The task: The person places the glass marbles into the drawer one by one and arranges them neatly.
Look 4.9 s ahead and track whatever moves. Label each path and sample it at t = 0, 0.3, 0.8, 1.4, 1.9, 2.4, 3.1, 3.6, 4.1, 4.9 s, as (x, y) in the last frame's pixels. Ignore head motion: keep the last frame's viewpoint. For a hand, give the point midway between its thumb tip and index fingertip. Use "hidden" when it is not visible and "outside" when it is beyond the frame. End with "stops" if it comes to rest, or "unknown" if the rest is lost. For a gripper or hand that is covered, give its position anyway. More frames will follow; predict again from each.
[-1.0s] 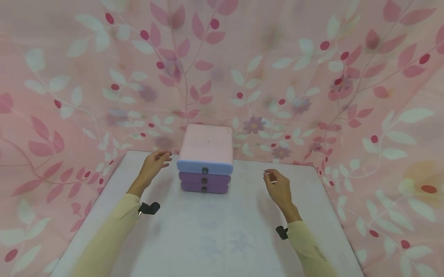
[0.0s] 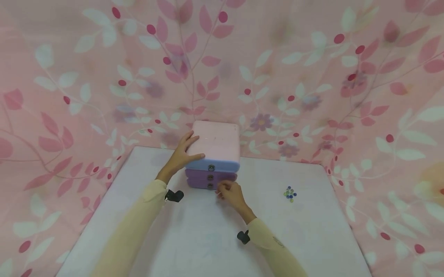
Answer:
right hand: (217, 186) (211, 185) (206, 185) (206, 182) (205, 181) (206, 181) (206, 181) (206, 182) (204, 189) (203, 199)

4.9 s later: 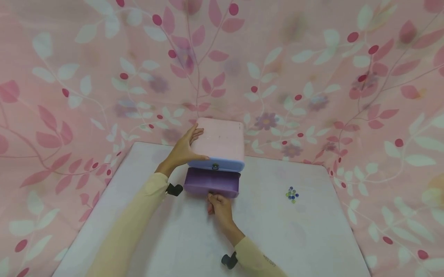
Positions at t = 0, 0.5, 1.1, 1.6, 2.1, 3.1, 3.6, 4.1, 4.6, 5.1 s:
right hand: (206, 199) (206, 205) (206, 209) (206, 208) (207, 213) (261, 199) (295, 194) (301, 196) (299, 197) (297, 197)

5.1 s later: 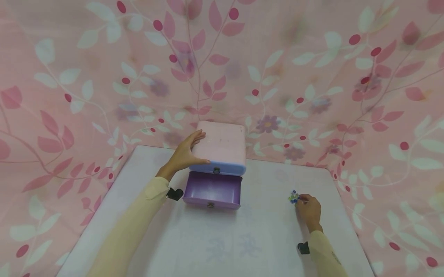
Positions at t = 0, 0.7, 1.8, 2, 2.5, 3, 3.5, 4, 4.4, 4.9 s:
dark blue glass marble: (299, 198) (299, 197) (301, 192) (297, 190) (284, 182) (269, 179) (252, 176) (240, 179) (232, 185) (226, 191)
right hand: (300, 200) (299, 200) (300, 192) (296, 189) (281, 183) (267, 180) (251, 177) (239, 181) (231, 186) (225, 191)

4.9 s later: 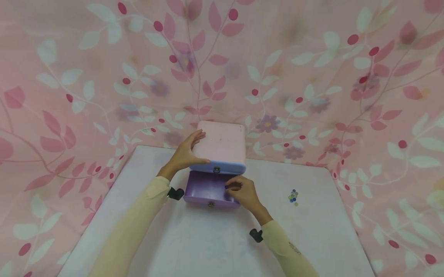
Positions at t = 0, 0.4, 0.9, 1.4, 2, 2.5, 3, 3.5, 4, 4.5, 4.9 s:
right hand: (225, 190) (223, 194) (222, 198) (223, 199) (222, 198) (223, 192) (236, 191) (260, 190) (282, 195) (295, 201) (295, 204)

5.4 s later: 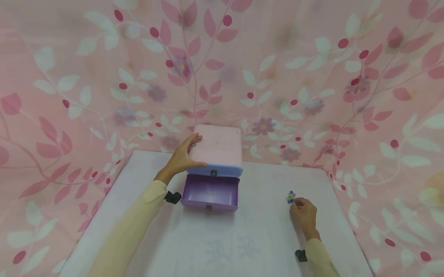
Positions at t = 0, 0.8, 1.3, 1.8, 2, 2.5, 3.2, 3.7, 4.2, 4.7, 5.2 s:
yellow-green glass marble: (294, 205) (294, 203) (293, 203) (288, 198) (284, 196) (271, 188) (256, 180) (242, 180) (230, 184) (221, 189) (216, 193)
right hand: (293, 205) (292, 203) (293, 203) (289, 199) (285, 197) (271, 189) (257, 181) (243, 182) (230, 187) (221, 191) (216, 196)

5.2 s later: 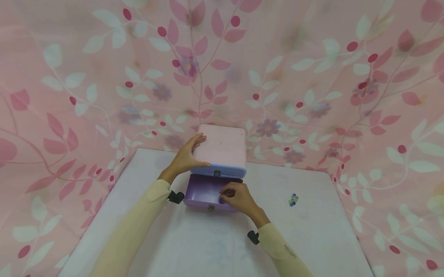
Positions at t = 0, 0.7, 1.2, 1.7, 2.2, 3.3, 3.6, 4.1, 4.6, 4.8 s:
yellow-green glass marble: (220, 194) (215, 199) (214, 202) (214, 203) hidden hidden hidden hidden hidden hidden
right hand: (219, 197) (215, 200) (214, 205) (214, 206) (213, 202) (242, 186) (258, 186) (277, 189) (285, 199) (287, 201)

